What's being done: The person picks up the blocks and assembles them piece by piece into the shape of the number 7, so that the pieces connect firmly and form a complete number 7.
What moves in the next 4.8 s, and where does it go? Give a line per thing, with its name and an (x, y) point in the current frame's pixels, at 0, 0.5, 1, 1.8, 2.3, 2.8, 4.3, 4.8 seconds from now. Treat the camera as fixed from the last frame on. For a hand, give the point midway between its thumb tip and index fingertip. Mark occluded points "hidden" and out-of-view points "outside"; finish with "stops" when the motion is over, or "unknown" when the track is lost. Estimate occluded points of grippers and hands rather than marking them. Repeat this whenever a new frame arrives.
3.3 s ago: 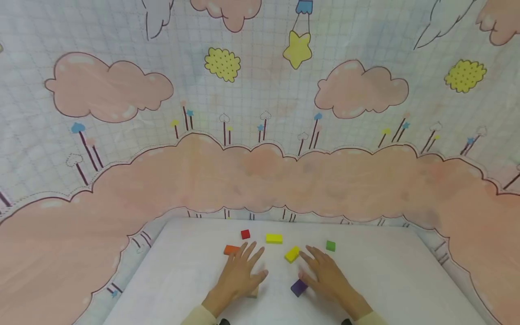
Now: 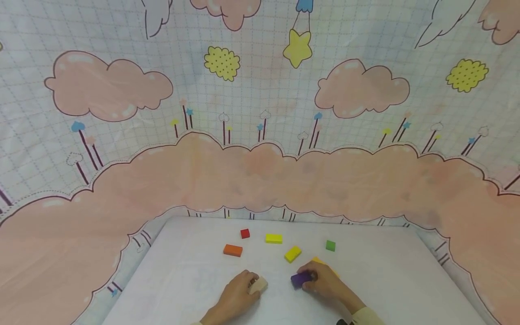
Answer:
plain wooden block: (258, 286) (261, 288) (265, 291) (272, 299) (274, 298) (275, 298) (275, 301) (277, 303)
purple block: (301, 279) (302, 278) (297, 277) (290, 286) stops
left hand: (255, 286) (258, 288) (262, 292) (268, 299) (270, 300) (272, 299) (267, 304) (273, 303)
right hand: (295, 279) (295, 278) (290, 279) (284, 286) (281, 287) (281, 288) (289, 284) (286, 283)

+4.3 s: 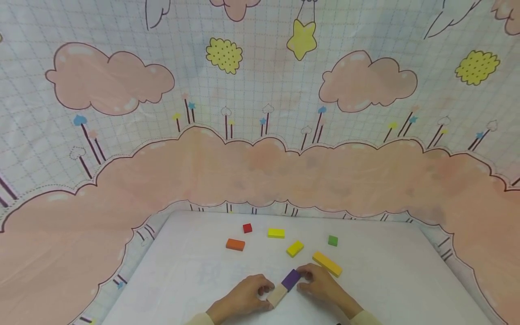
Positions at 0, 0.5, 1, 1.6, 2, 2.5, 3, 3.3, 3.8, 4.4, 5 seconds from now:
left hand: (269, 298) (275, 297) (277, 300) (278, 301) (278, 302) (278, 300) (279, 301) (279, 301) (278, 294) (283, 290) (283, 291)

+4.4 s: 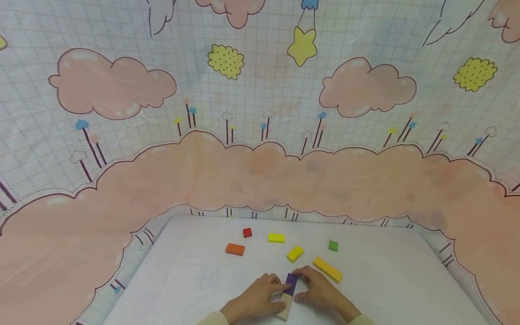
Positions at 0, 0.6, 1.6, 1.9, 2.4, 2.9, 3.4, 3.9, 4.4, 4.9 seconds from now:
right hand: (287, 286) (290, 273) (293, 247) (292, 246) (292, 249) (291, 250) stops

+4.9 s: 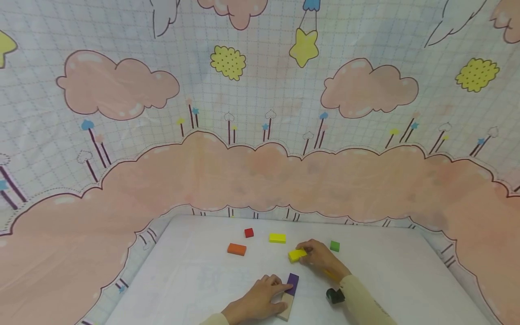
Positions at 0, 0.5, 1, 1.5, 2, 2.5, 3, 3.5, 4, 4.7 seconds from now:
short yellow block: (297, 255) (298, 260) (299, 265) (298, 266) (298, 267) (297, 266) (297, 265) (297, 266) (297, 269) (297, 271)
right hand: (292, 254) (293, 259) (294, 263) (292, 264) (292, 265) (291, 263) (292, 264) (292, 265) stops

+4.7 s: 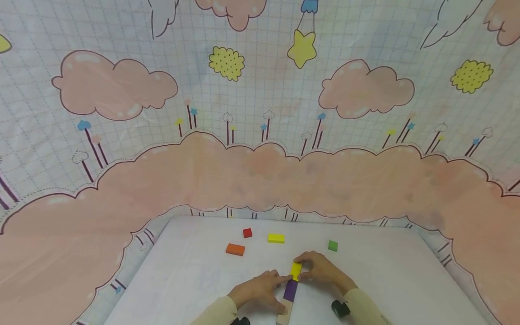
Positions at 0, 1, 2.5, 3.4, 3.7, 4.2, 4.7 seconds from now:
right hand: (290, 269) (290, 271) (315, 260) (317, 270) (318, 269) (319, 269) (321, 263)

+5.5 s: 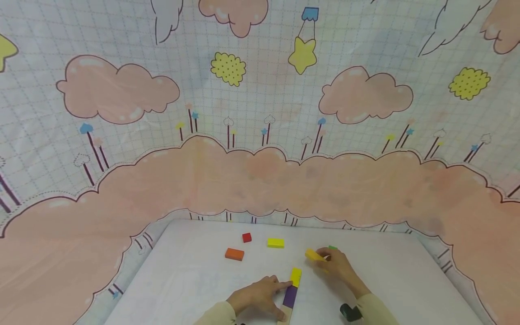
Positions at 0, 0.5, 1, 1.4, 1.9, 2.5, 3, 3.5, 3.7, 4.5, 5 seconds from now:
long amber-yellow block: (318, 258) (311, 257) (308, 256) (308, 257) (307, 259) (306, 260) (307, 259) (307, 258) (307, 259) (305, 257) (302, 257)
right hand: (311, 257) (303, 257) (299, 257) (299, 257) (299, 259) (298, 259) (304, 250) (307, 256) (306, 256) (302, 254) (299, 253)

